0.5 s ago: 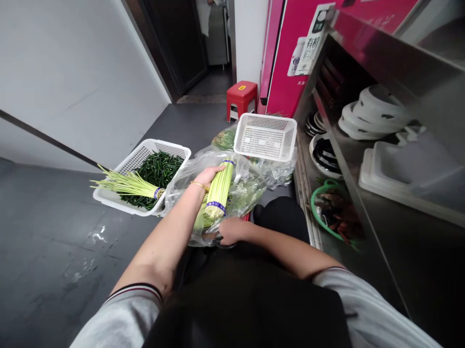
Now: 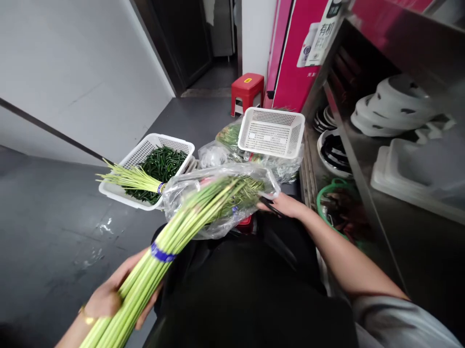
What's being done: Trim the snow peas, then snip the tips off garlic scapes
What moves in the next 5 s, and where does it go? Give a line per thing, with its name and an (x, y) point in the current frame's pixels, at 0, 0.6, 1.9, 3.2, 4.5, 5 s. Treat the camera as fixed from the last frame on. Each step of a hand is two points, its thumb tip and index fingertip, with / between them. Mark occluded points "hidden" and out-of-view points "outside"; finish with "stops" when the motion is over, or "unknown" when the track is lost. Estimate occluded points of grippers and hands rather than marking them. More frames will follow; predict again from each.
bunch of garlic scapes: (169, 246) (182, 204) (185, 217) (204, 227) (162, 236) (157, 234)
black-handled scissors: (267, 203) (229, 246) (212, 208) (211, 176) (227, 227) (248, 243)
purple tape band: (162, 254) (186, 204) (190, 212) (207, 195) (219, 223) (219, 223)
left hand: (104, 302)/(158, 248) (174, 231)/(200, 203) (181, 239)/(196, 224) (205, 247)/(198, 209) (152, 256)/(178, 237) (126, 286)/(175, 250)
right hand: (256, 207)/(257, 205) (226, 259)/(233, 266) (203, 220)/(209, 217) (187, 200)/(201, 195) (215, 243)/(227, 243) (249, 256)/(255, 256)

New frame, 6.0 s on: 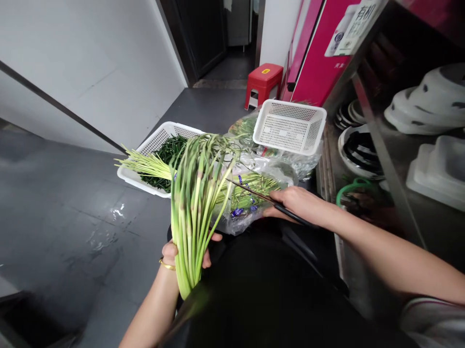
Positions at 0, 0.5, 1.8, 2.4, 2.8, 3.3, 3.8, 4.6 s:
bunch of garlic scapes: (194, 211) hidden (184, 209) (188, 210) (195, 213) (203, 213) (210, 214) (201, 214)
black-handled scissors: (270, 200) (275, 209) (275, 199) (273, 203) (247, 223) (262, 222) (282, 211) (293, 215)
right hand: (262, 215)/(279, 213) (272, 222)/(284, 224) (269, 212)/(283, 217) (270, 211)/(281, 220) (248, 239)/(256, 233) (260, 237)/(272, 230) (278, 221)/(287, 225) (289, 227)/(303, 228)

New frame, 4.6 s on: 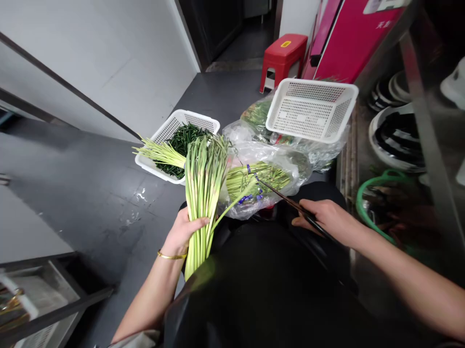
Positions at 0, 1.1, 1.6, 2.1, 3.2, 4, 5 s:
black-handled scissors: (296, 206) (267, 222) (271, 202) hidden (274, 195) (274, 205) (259, 221)
left hand: (212, 220)/(211, 213) (203, 220)/(202, 211) (204, 226)/(202, 214) (206, 229)/(204, 211) (202, 232)/(200, 215) (199, 227)/(201, 210) (204, 220)/(202, 210)
right hand: (290, 218)/(306, 219) (263, 235)/(279, 230) (265, 212)/(273, 220) unknown

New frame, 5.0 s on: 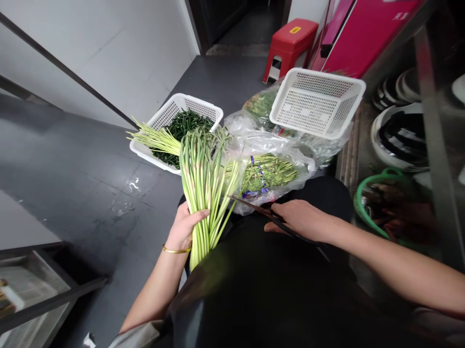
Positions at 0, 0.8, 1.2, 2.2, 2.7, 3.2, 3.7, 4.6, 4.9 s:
bunch of garlic scapes: (204, 195) (201, 194) (190, 194) (198, 197) (204, 198) stops
black-handled scissors: (267, 214) (267, 201) (264, 200) (279, 199) (258, 200) (267, 203) (272, 209) (256, 221) (255, 218)
left hand: (211, 212)/(208, 202) (207, 215)/(204, 202) (198, 218)/(194, 201) (204, 215)/(201, 205) (210, 218)/(207, 207) (213, 216)/(209, 210) (210, 214)/(207, 209) (211, 214)/(207, 200) (213, 215)/(209, 201)
right hand: (264, 225)/(275, 220) (262, 213)/(276, 209) (259, 210)/(263, 209) (271, 208)/(278, 210) (252, 210)/(264, 206) (262, 215)/(272, 209) (268, 219)/(276, 215) (252, 236)/(265, 224) (250, 232)/(261, 220)

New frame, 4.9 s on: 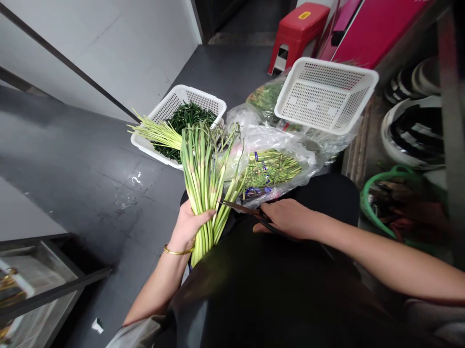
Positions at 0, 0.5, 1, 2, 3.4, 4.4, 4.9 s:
black-handled scissors: (259, 215) (269, 218) (265, 191) (274, 184) (262, 212) (268, 195) (258, 207)
left hand: (216, 211)/(212, 196) (210, 209)/(206, 204) (214, 213)/(211, 203) (209, 213)/(206, 201) (215, 208)/(209, 201) stops
right hand: (254, 229)/(265, 217) (265, 227)/(278, 226) (256, 199)/(270, 196) (264, 193)/(279, 195) (257, 225)/(269, 217) (260, 204)/(274, 205) (249, 219)/(266, 212)

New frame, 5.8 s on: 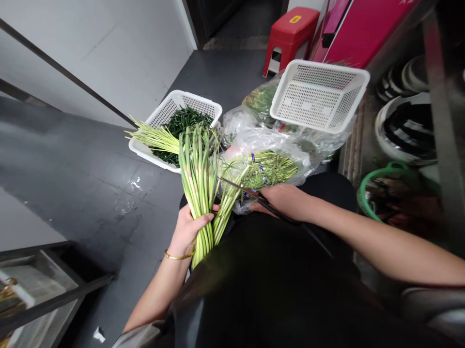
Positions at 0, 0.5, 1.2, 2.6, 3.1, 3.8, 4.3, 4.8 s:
bunch of garlic scapes: (203, 193) (198, 196) (193, 201) (196, 200) (198, 198) (200, 201) stops
black-handled scissors: (258, 197) (266, 203) (207, 184) (249, 215) (262, 219) (263, 214) (256, 217) (260, 205)
left hand: (214, 216)/(212, 204) (205, 211)/(205, 201) (201, 214)/(201, 201) (208, 213)/(203, 201) (211, 210)/(205, 203) (212, 212)/(207, 203) stops
right hand: (249, 206)/(265, 203) (260, 212)/(272, 210) (204, 199)/(211, 193) (240, 228)/(250, 219) (255, 231)/(270, 226) (253, 221)/(268, 222) (252, 230)/(266, 224) (252, 214)/(266, 210)

